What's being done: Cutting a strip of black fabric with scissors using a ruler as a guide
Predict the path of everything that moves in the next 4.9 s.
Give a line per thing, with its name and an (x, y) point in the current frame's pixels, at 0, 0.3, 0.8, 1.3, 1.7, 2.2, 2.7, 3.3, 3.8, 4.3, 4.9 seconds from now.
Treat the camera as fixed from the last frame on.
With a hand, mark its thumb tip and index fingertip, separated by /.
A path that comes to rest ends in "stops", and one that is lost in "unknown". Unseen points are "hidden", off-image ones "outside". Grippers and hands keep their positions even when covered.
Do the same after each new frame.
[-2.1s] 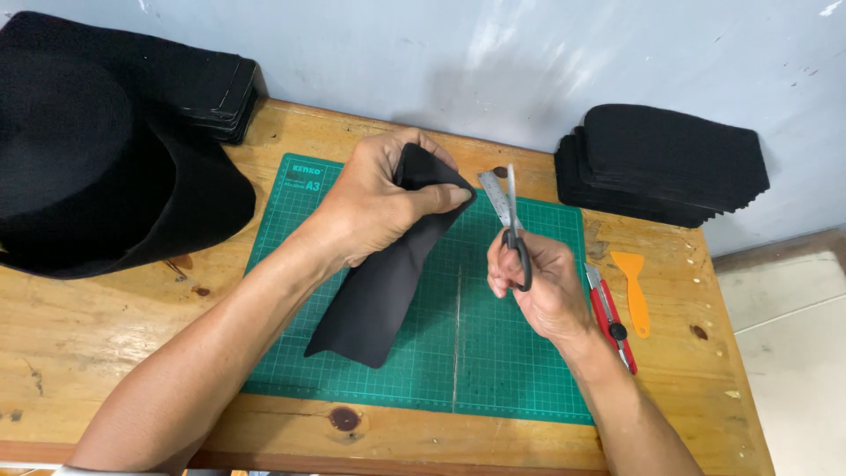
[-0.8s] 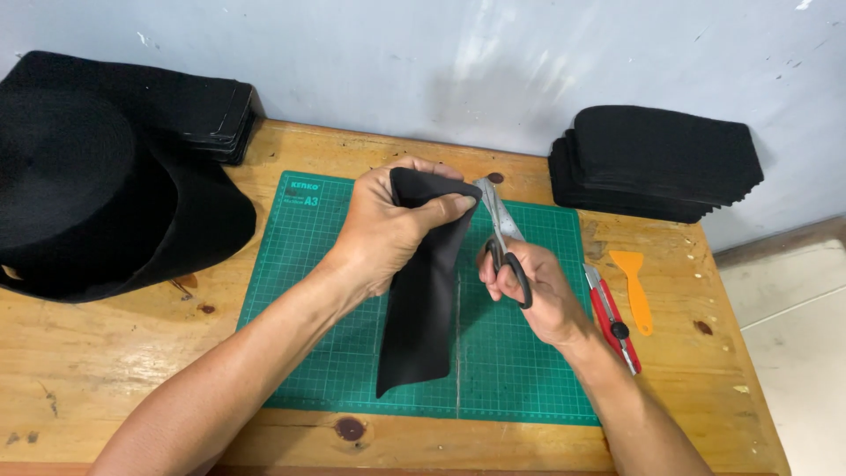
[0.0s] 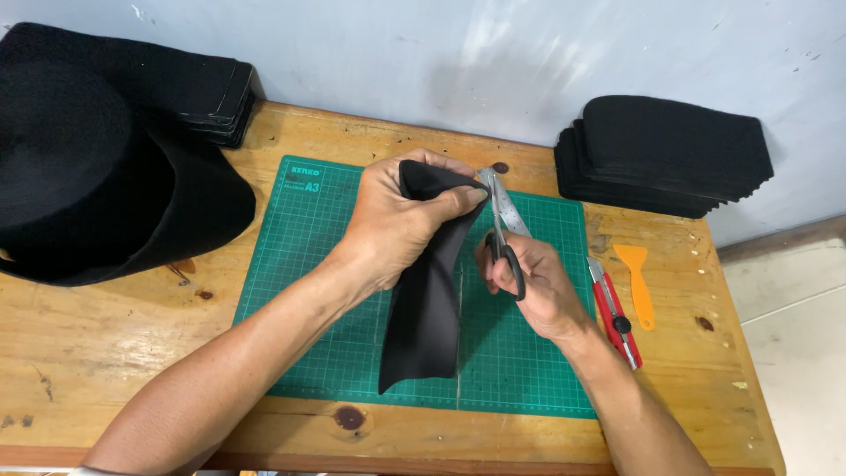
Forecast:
right hand: (493, 258)/(485, 276) (490, 260)/(483, 279) (481, 258)/(486, 283) (482, 259)/(487, 286) (480, 260)/(483, 287) (486, 256)/(487, 284) (473, 260)/(482, 284) (486, 256)/(485, 282) (483, 260)/(485, 281) (491, 254)/(486, 281) (476, 258)/(479, 282)

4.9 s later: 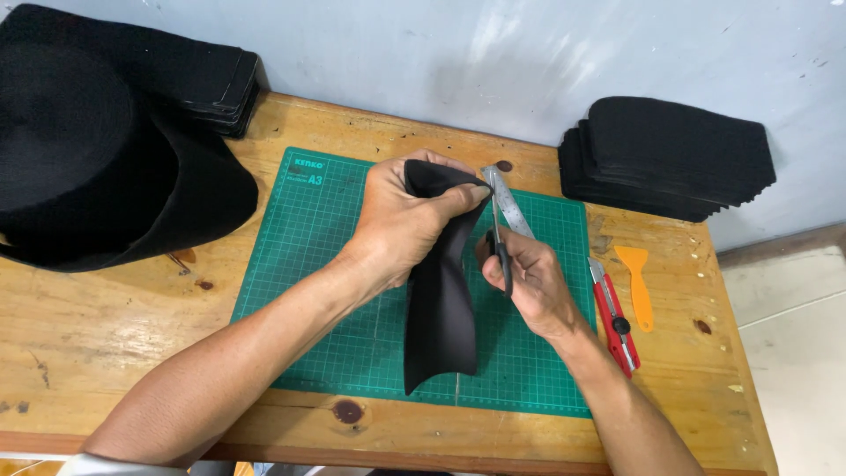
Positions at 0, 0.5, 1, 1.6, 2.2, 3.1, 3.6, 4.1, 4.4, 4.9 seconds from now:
black fabric strip: (440, 275) (433, 271) (426, 267) (413, 273) (424, 258) (435, 227) (426, 264) (422, 269) (433, 269) (431, 253)
black-handled scissors: (497, 231) (497, 234) (496, 235) (542, 207) (523, 196) (608, 179) (601, 190) (535, 198) (520, 211) (535, 202)
left hand: (482, 187)/(476, 171) (479, 188)/(475, 170) (475, 190)/(474, 172) (474, 209)/(476, 177) (467, 179)/(458, 162) (443, 130)/(434, 127) (488, 197)/(472, 166) (464, 222)/(463, 225) (468, 208)/(465, 216) (460, 190)/(459, 205)
right hand: (480, 254)/(481, 279) (484, 259)/(490, 285) (484, 260)/(492, 288) (513, 230)/(508, 240) (502, 237)/(520, 202) (591, 190)/(556, 195) (563, 206)/(549, 197) (509, 228)/(535, 204) (492, 241)/(520, 220) (507, 235)/(532, 213)

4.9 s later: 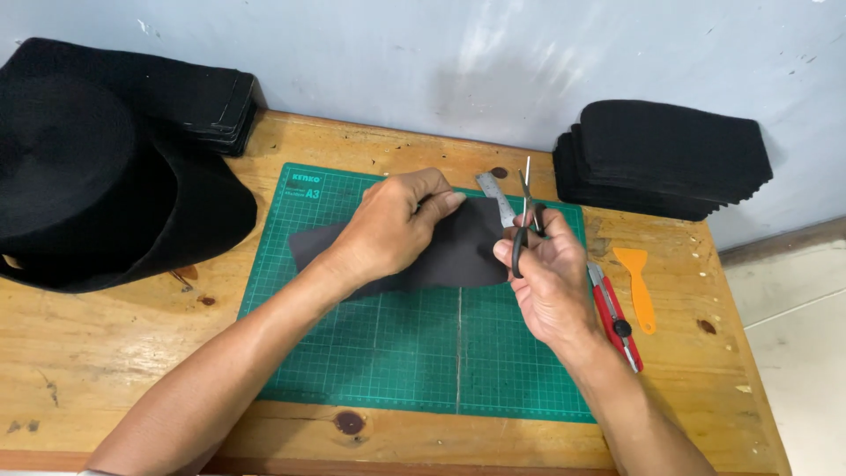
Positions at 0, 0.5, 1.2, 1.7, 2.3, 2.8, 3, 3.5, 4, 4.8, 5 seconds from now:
black fabric strip: (426, 262) (448, 270) (413, 186) (421, 245) (411, 254) (411, 258) (412, 259) (425, 275) (434, 282) (433, 283) (428, 283)
black-handled scissors: (526, 208) (517, 219) (575, 198) (505, 234) (487, 243) stops
left hand: (450, 199)/(450, 213) (487, 223)/(472, 210) (410, 115)/(389, 119) (459, 190)/(471, 196) (452, 199)/(462, 214) (450, 201)/(460, 219) (451, 203)/(460, 220) (473, 218)/(477, 233) (469, 214)/(475, 225) (478, 214)/(487, 223) (475, 214)/(488, 220)
right hand: (500, 241)/(524, 218) (484, 246)/(515, 225) (542, 215)/(555, 205) (497, 269)/(499, 285) (476, 275)/(487, 291) (472, 274)/(484, 291) (470, 273)/(481, 292) (474, 271)/(471, 284) stops

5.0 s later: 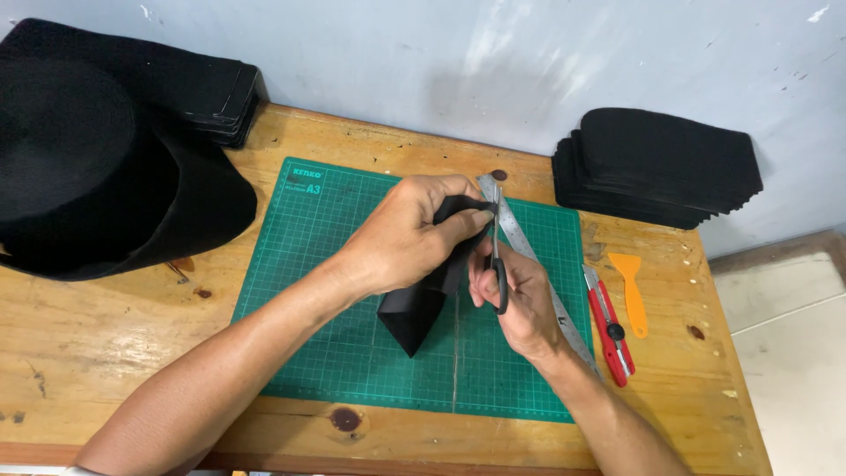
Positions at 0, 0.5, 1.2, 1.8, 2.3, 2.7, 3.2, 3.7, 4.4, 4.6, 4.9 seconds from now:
black fabric strip: (434, 283) (424, 277) stops

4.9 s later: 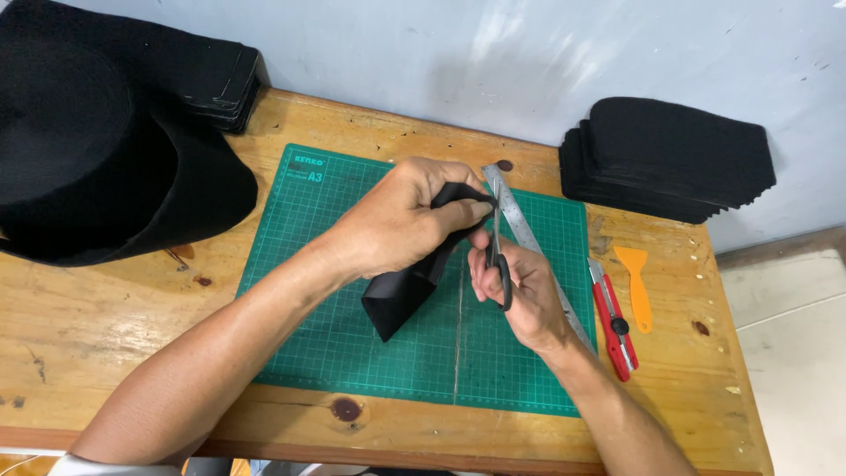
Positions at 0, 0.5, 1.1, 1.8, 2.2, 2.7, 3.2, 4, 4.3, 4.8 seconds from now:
black fabric strip: (423, 267) (410, 262) (396, 258) (392, 254) (391, 257) (391, 258) (390, 257) (384, 254) (382, 255) (395, 251)
black-handled scissors: (497, 243) (494, 245) (491, 247) (516, 238) (494, 248) (491, 248) (491, 248) (490, 250) (490, 252) (512, 229)
left hand: (490, 212)/(503, 225) (472, 212)/(485, 226) (465, 214)/(472, 230) (459, 214)/(465, 229) (460, 218)/(469, 233) (457, 220)/(466, 236) (454, 220)/(468, 234) (453, 222)/(465, 236) (454, 223)/(458, 240) (456, 206)/(468, 216)
right hand: (486, 272)/(481, 288) (485, 275)/(483, 291) (486, 280)/(492, 297) (520, 261)/(508, 283) (494, 278)/(499, 295) (485, 282)/(496, 297) (485, 281)/(495, 296) (482, 284)/(494, 303) (487, 289)/(501, 307) (506, 257)/(518, 282)

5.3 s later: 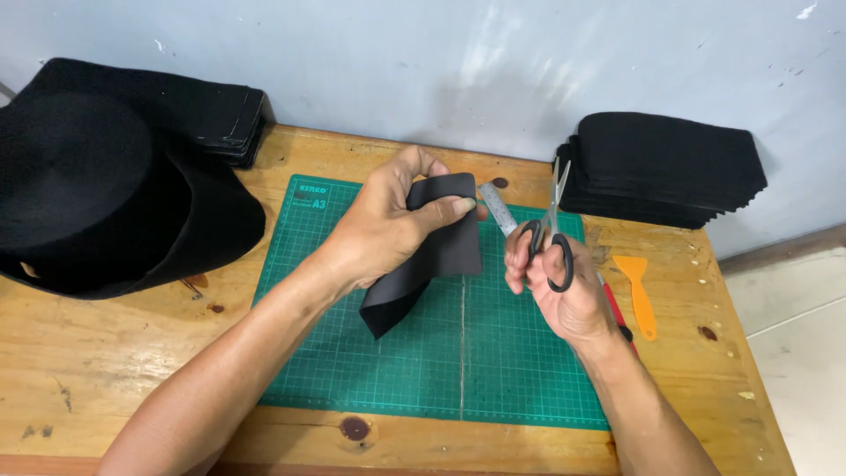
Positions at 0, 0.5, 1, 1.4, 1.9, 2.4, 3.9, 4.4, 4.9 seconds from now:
black fabric strip: (423, 262) (443, 262) (446, 265) (463, 272) (466, 273) (458, 277) (383, 276) stops
black-handled scissors: (551, 216) (516, 233) (493, 254) (536, 226) (527, 222) (513, 226) (480, 268) (479, 268) (486, 265)
left hand: (485, 205)/(472, 187) (478, 208)/(473, 197) (476, 202)/(480, 206) (489, 218)/(494, 200) (460, 186)/(463, 202) (496, 228)/(492, 222) (447, 244)/(453, 237) stops
right hand: (552, 245)/(518, 265) (500, 258)/(500, 279) (473, 275)/(486, 291) (514, 255)/(504, 246) (505, 261)/(534, 225) (493, 269)/(517, 241) (475, 296)/(489, 306) (473, 296)/(487, 311) (481, 293)/(494, 307)

